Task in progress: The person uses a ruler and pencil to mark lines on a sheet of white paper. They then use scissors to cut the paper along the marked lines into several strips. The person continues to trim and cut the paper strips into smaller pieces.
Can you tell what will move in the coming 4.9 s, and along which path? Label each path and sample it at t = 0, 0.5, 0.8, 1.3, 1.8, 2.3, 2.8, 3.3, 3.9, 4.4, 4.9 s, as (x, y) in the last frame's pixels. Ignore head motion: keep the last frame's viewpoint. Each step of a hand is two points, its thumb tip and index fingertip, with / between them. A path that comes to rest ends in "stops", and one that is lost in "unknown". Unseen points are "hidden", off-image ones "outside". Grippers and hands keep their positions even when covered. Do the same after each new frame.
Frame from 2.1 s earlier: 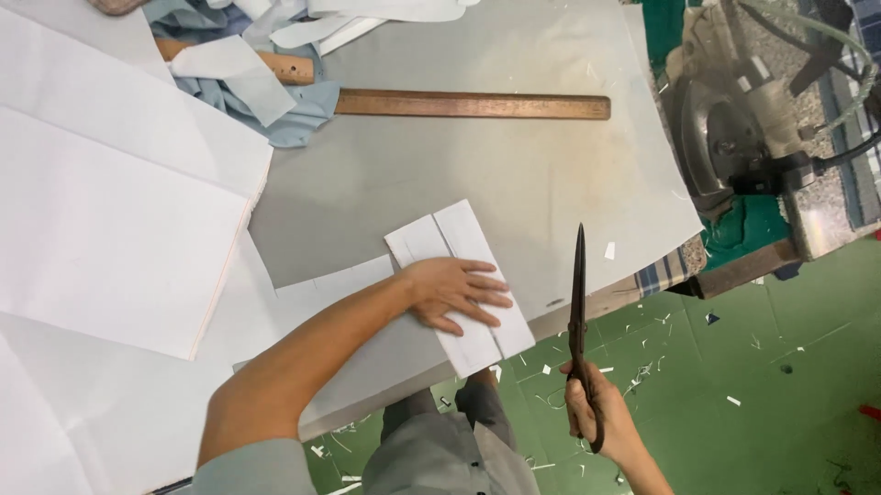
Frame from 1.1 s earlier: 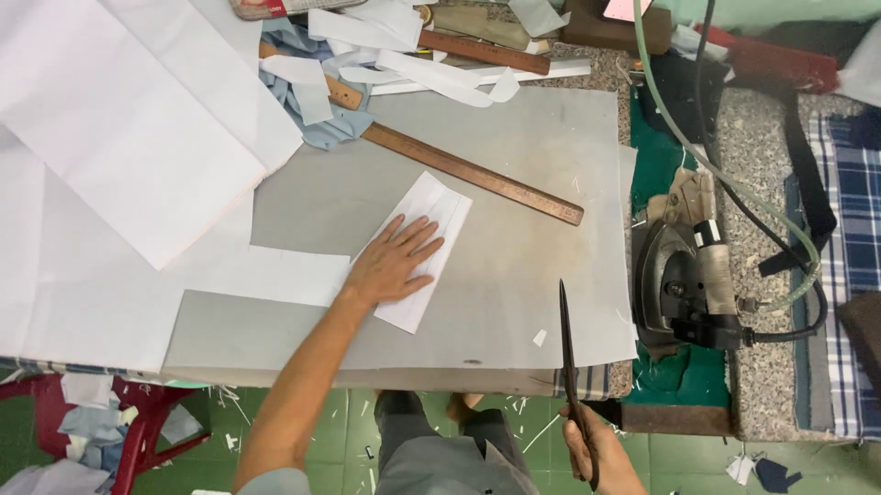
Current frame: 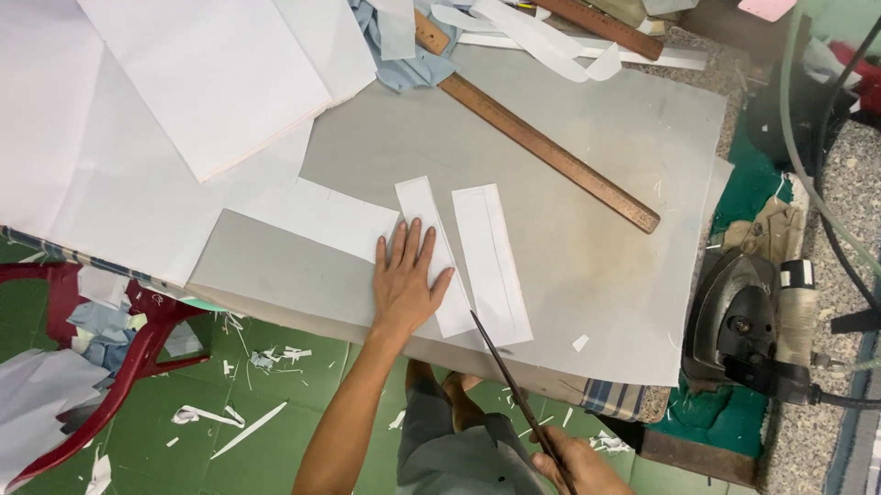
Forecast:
large dark tailor's scissors: (523, 406) (521, 410) (501, 396) (497, 391) (496, 387) (485, 350) (486, 354) (485, 354) (476, 320) (476, 320) (467, 291)
left hand: (450, 269)/(432, 227) (446, 291)/(432, 254) (442, 291)/(433, 254) (442, 290)/(433, 254) (441, 289)/(433, 254) (441, 289)/(427, 254) (430, 244)/(419, 206) (430, 245)/(420, 206) (428, 244)/(419, 206) stops
right hand: (529, 452)/(529, 448) (534, 457)/(524, 460) (499, 438)/(496, 434) (493, 427)/(493, 429) (492, 434)/(494, 441) (485, 392)/(482, 399) (483, 393)/(485, 394) (481, 394)/(483, 408) (471, 358)/(479, 379) (466, 358)/(476, 379) (457, 327)/(467, 348)

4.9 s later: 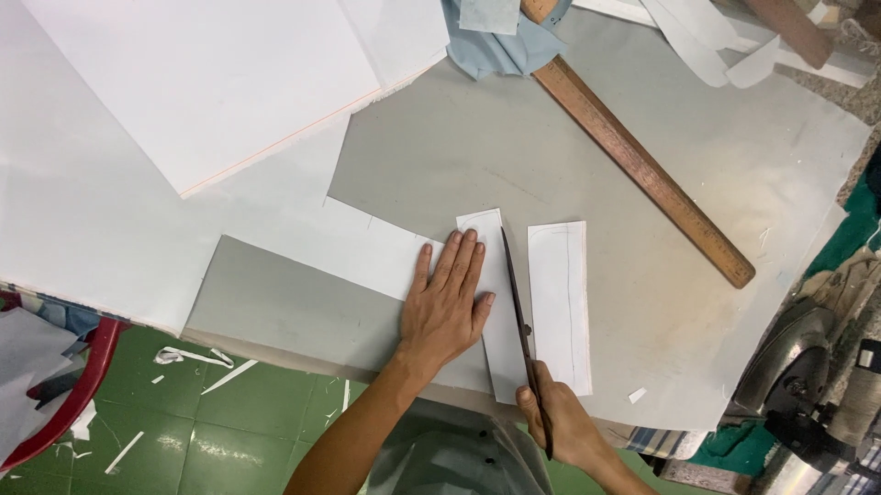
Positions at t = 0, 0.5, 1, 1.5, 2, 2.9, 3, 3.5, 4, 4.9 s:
large dark tailor's scissors: (524, 334) (526, 331) (523, 313) (620, 401) (590, 469) (574, 437) (572, 435) (579, 443) (577, 421) (580, 419)
white paper strip: (496, 305) (496, 305) (496, 305) (457, 260) (448, 249) stops
wider white paper strip: (559, 308) (559, 308) (559, 308) (559, 308) (557, 310) (571, 326) stops
left hand: (494, 292)/(482, 241) (495, 293)/(483, 241) (502, 298)/(481, 241) (550, 321)/(537, 277) (555, 355)/(547, 311) (556, 354)/(550, 311) (554, 354)/(549, 311) (557, 355)/(552, 312) (556, 315)/(543, 267) (555, 311)/(546, 259)
right hand: (518, 387)/(521, 397) (520, 382)/(526, 398) (518, 365)/(524, 376) (615, 459)/(596, 436) outside (579, 494)/(558, 472) (577, 487)/(562, 478) outside/(566, 488) (580, 473)/(563, 463) (586, 473)/(563, 464)

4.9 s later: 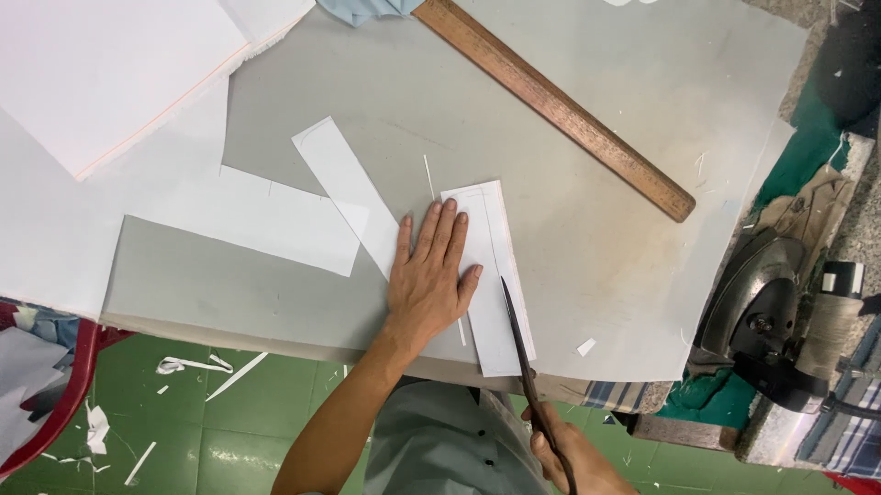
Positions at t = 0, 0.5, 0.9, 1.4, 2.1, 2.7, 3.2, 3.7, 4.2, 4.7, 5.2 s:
large dark tailor's scissors: (529, 378) (516, 336) (517, 337) (511, 306) (512, 295) (511, 297) (562, 328) (573, 348) (555, 386) (554, 406) (536, 376)
wider white paper strip: (487, 276) (487, 276) (487, 276) (487, 276) (487, 276) (487, 276) (479, 275) (467, 236) (462, 205) (462, 205) (459, 198)
left hand: (479, 265)/(463, 212) (476, 260)/(462, 212) (477, 261)/(462, 212) (479, 263)/(462, 212) (480, 264)/(462, 212) (480, 264)/(462, 212) (482, 259)/(455, 207) (455, 175)/(440, 164) (511, 342)/(502, 280) (489, 280)/(485, 237) (485, 277)/(487, 235)
right hand: (530, 430)/(516, 426) (513, 387)/(509, 392) (507, 388)/(502, 382) (503, 358)/(501, 361) (507, 345)/(506, 355) (506, 346)/(504, 349) (558, 386)/(547, 372) (565, 404)/(550, 388) (554, 440)/(546, 423) (568, 463)/(549, 446) (537, 429)/(528, 413)

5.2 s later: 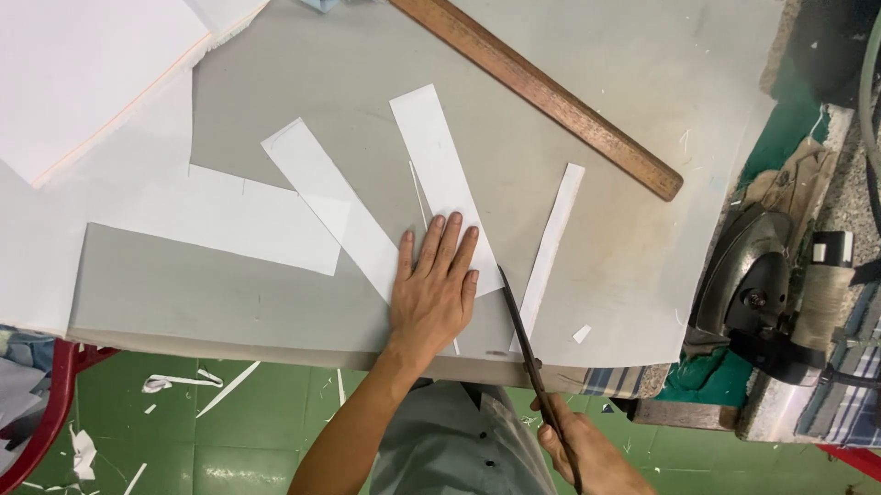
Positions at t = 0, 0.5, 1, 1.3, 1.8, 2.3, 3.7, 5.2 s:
large dark tailor's scissors: (533, 368) (532, 368) (532, 369) (574, 362) (638, 370) (588, 364) (639, 248) (362, 357)
wider white paper strip: (446, 191) (446, 191) (446, 191) (446, 191) (441, 181) (464, 219) (398, 233) (226, 71)
left hand: (476, 270)/(475, 227) (475, 270)/(474, 227) (474, 269)/(473, 225) (454, 277)/(448, 234) (480, 280)/(464, 248) (469, 271)/(484, 235) (266, 340)/(288, 321) (218, 91)/(205, 4)
right hand: (538, 423)/(528, 408) (533, 421)/(526, 408) (534, 422)/(530, 417) (566, 418)/(557, 399) (612, 425)/(603, 402) (516, 407)/(545, 381) (459, 302)/(512, 284) outside/(324, 367)

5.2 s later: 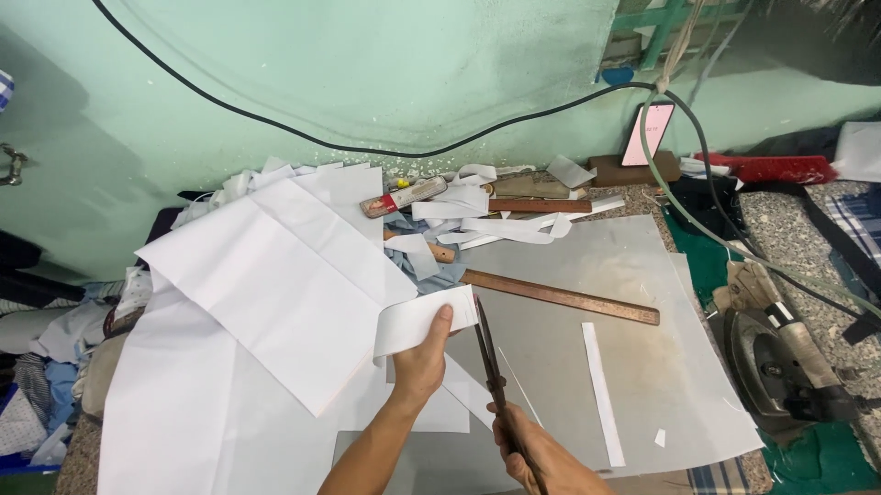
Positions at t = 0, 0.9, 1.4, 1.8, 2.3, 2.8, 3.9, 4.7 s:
right hand: (506, 451)/(483, 413) (478, 443)/(489, 423) (484, 439)/(490, 424) (491, 432)/(501, 426) (481, 445)/(481, 396) (481, 436)/(490, 418) (481, 436)/(491, 419) (486, 430)/(494, 421)

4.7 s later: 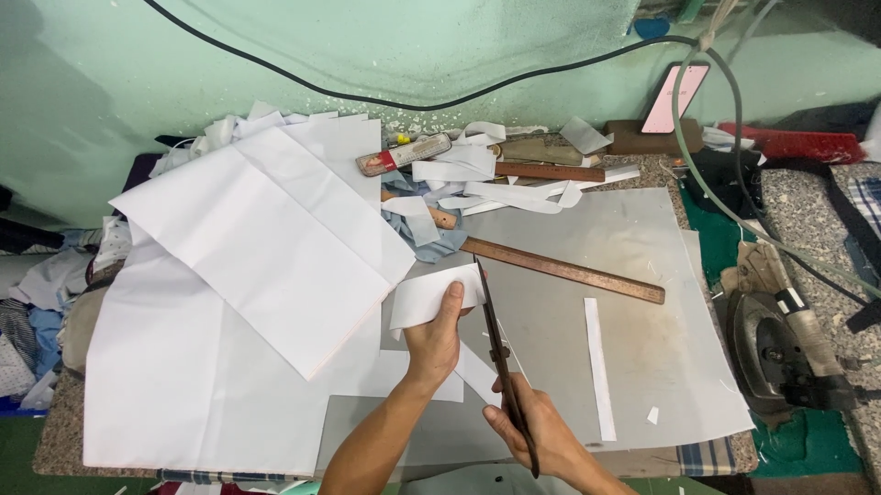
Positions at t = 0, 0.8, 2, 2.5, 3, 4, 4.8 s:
wider white paper strip: (436, 294) (442, 306) (450, 316) stops
left hand: (458, 286)/(452, 267) (467, 298)/(474, 280) (475, 308)/(476, 293) (475, 308)/(476, 299) (476, 310)/(472, 302) (475, 311)/(476, 303) (474, 308)/(474, 323)
right hand: (485, 407)/(493, 397) (487, 422)/(484, 376) (484, 408)/(492, 382) (482, 411)/(490, 383) (484, 404)/(494, 386) (482, 408)/(488, 368) (485, 402)/(494, 381)

